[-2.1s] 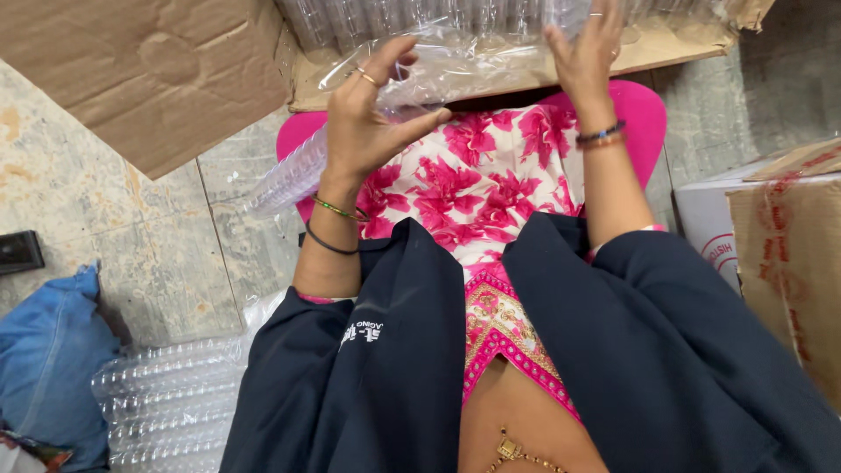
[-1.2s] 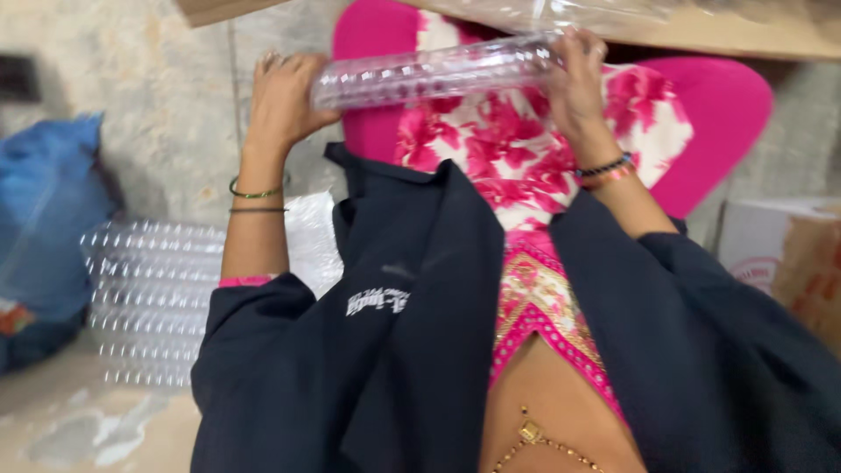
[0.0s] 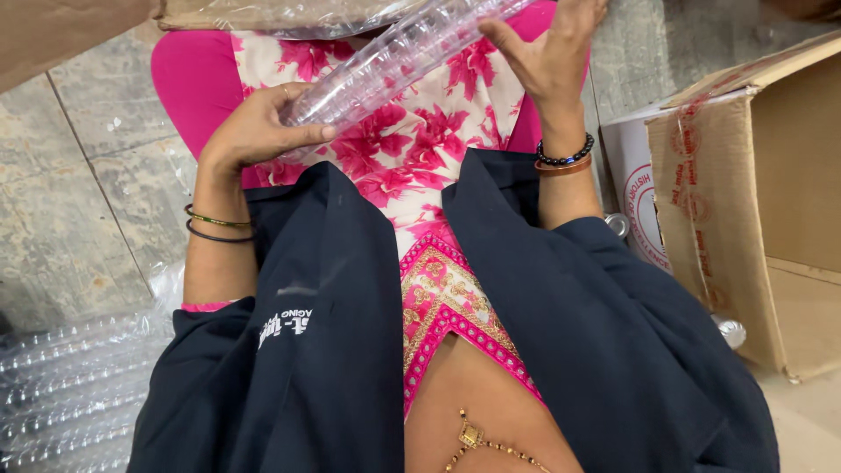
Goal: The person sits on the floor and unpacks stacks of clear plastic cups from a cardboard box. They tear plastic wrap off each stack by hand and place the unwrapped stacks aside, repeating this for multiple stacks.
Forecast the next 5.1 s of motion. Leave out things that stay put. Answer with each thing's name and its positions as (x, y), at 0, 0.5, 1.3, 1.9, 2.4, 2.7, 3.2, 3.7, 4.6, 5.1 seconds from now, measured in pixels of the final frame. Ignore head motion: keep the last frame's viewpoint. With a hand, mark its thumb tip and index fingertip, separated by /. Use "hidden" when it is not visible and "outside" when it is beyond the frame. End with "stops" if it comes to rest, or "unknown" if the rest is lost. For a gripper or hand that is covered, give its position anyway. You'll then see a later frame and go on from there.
clear plastic cup stack: (410, 53) (416, 53) outside outside outside outside outside hidden hidden hidden
clear plastic cup stack: hidden hidden (401, 100) (317, 115) (335, 92) (354, 89) outside outside (339, 108) (373, 125)
clear plastic cup stack: hidden hidden hidden hidden outside outside outside (481, 37) (536, 58) outside
left hand: (330, 137)/(327, 101) (344, 144)/(342, 95) (406, 132)/(386, 48) (307, 92)/(299, 50) (331, 71)/(337, 25) (369, 76)/(365, 24) outside (305, 37)/outside (337, 142)/(344, 72) (411, 128)/(407, 76)
right hand: (493, 25)/outside (488, 59)/outside outside outside outside outside (574, 34)/outside (579, 120)/(597, 88) (649, 40)/(679, 8) outside

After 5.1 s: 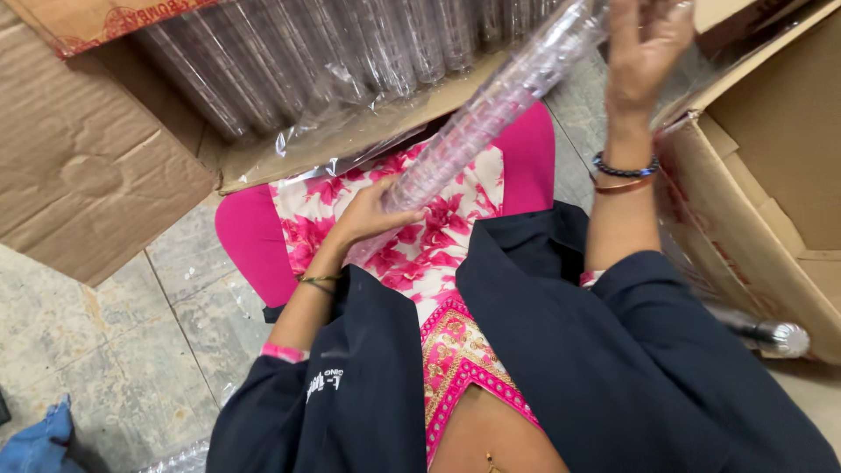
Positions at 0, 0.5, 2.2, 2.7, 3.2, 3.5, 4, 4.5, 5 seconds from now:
clear plastic cup stack: (388, 223) (416, 194) (412, 207) (425, 198) (421, 196) (414, 198) (401, 200) (380, 193) (352, 184)
clear plastic cup stack: (506, 95) (507, 92) (531, 119) (523, 119) (512, 117) (507, 114) (499, 105) (496, 72) (450, 80)
left hand: (418, 217)/(408, 178) (598, 23)/outside (474, 174)/(472, 147) (495, 167)/(476, 130) (495, 163)/(471, 118) (478, 166)/(469, 121) (465, 169)/(450, 125) (460, 153)/(441, 118) (391, 203)/(369, 137)
right hand: (632, 0)/outside outside (633, 60)/(635, 72) unknown

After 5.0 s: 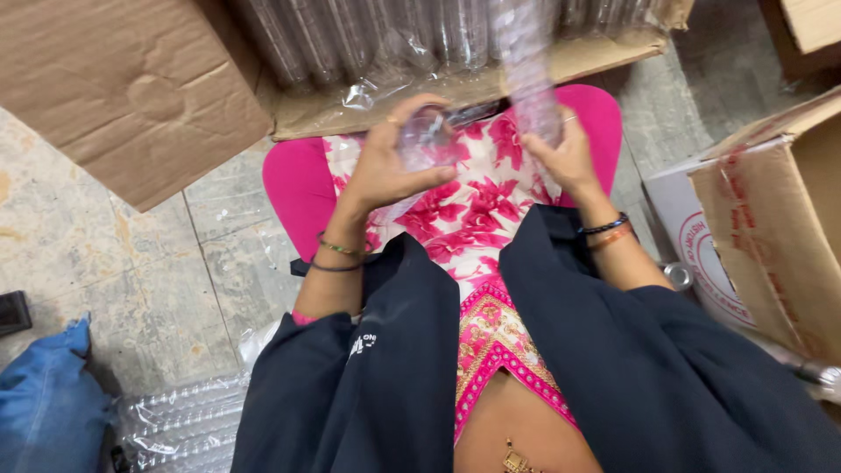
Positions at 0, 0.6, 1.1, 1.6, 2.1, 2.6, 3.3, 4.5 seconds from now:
clear plastic cup stack: (420, 151) (418, 159) (433, 166) (465, 147) (483, 131) (498, 120) (499, 112) (362, 104)
clear plastic cup stack: (526, 59) (449, 20) hidden hidden hidden hidden hidden hidden
clear plastic bag: (401, 81) (401, 81) (401, 81) (401, 81) (401, 81) (401, 81) (401, 81) (423, 101)
left hand: (457, 177)/(446, 104) (443, 191)/(430, 122) (446, 133)/(443, 90) (417, 202)/(393, 160) (427, 190)/(408, 147) (440, 191)/(415, 145) (442, 183)/(418, 138) (382, 164)/(373, 147)
right hand: (525, 132)/(542, 100) (423, 40)/(467, 4) (480, 134)/(485, 105) (542, 102)/(546, 76) (553, 102)/(596, 54) (524, 128)/(611, 65) (502, 147)/(598, 71) (422, 135)/(419, 130)

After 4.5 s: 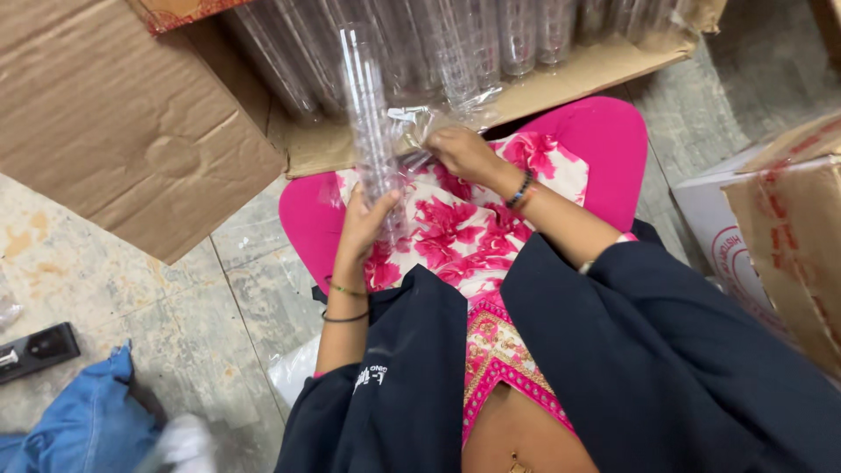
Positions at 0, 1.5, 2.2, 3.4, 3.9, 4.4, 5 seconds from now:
clear plastic cup stack: (372, 131) (393, 40) (372, 19) hidden hidden hidden hidden
clear plastic bag: (434, 125) (478, 138) (447, 147) (518, 144) (533, 109) (528, 109) (567, 126)
left hand: (395, 191)/(385, 171) (427, 94)/(385, 80) (412, 49)/(367, 36) (457, 179)/(459, 156) (502, 215)/(515, 205) (410, 140)/(423, 161) (462, 107)/(455, 124)
right hand: (434, 154)/(431, 150) (467, 122)/(502, 80) (437, 121)/(467, 80) (559, 92)/(553, 97) (605, 94)/(593, 105) (588, 119)/(575, 122) (623, 111)/(631, 102)

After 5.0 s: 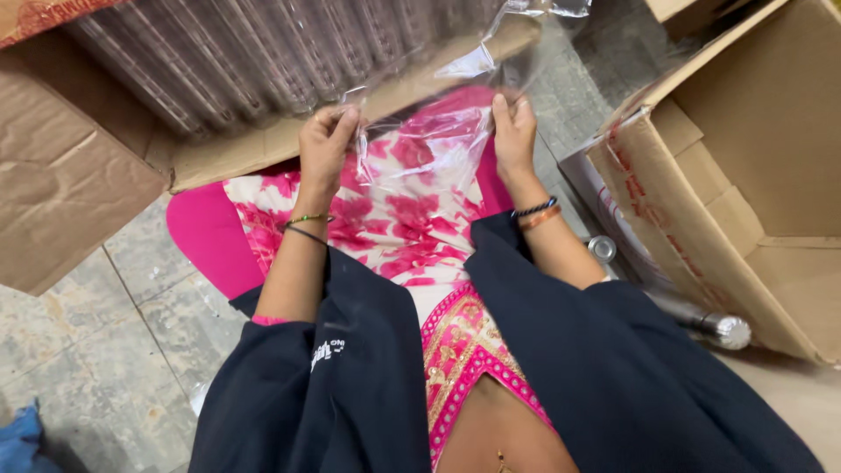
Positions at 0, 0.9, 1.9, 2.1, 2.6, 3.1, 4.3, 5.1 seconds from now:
clear plastic bag: (434, 112) (386, 160) (418, 107) (435, 141) (354, 213) (359, 203) (267, 116) (258, 162)
clear plastic cup stack: hidden hidden hidden hidden (271, 60) (283, 44) (370, 149) (255, 173)
left hand: (343, 108)/(341, 125) (354, 179)/(338, 182) (460, 193)/(490, 162) (501, 239)/(544, 212) (326, 211)/(338, 186) (358, 228)/(368, 205) (249, 131)/(238, 68) (343, 202)/(357, 168)
right hand: (496, 97)/(503, 88) (420, 136)/(422, 133) (353, 99)/(354, 74) (335, 131)/(334, 96) (360, 205)/(344, 188) (281, 117)/(316, 62) (453, 191)/(445, 138) (345, 226)/(334, 205)

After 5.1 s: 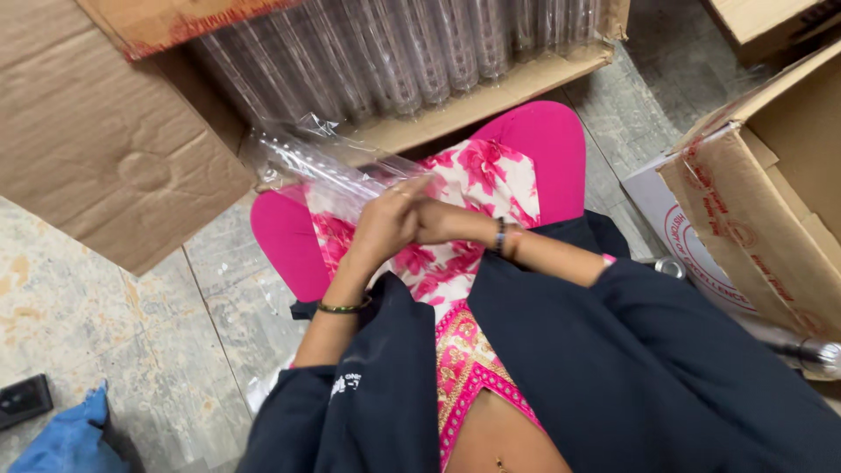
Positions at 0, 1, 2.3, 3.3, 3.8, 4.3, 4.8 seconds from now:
clear plastic bag: (335, 168) (340, 165) (352, 154) (362, 142) (367, 140) (356, 138) (355, 140)
clear plastic cup stack: (335, 177) (341, 166) (340, 164) (362, 150) (363, 147) (353, 148) (355, 148)
clear plastic cup stack: (426, 53) (421, 37) (349, 150) (364, 133) (369, 129) (360, 122) (357, 115)
left hand: (414, 209)/(433, 176) (374, 172)/(364, 128) (420, 211)/(442, 163) (413, 171)/(401, 120) (413, 172)/(399, 125) (394, 169)/(389, 124) (388, 167)/(382, 125)
right hand: (406, 235)/(395, 215) (415, 98)/(451, 54) (444, 218)/(425, 185) (452, 143)/(459, 131) (537, 136)/(544, 123) unknown

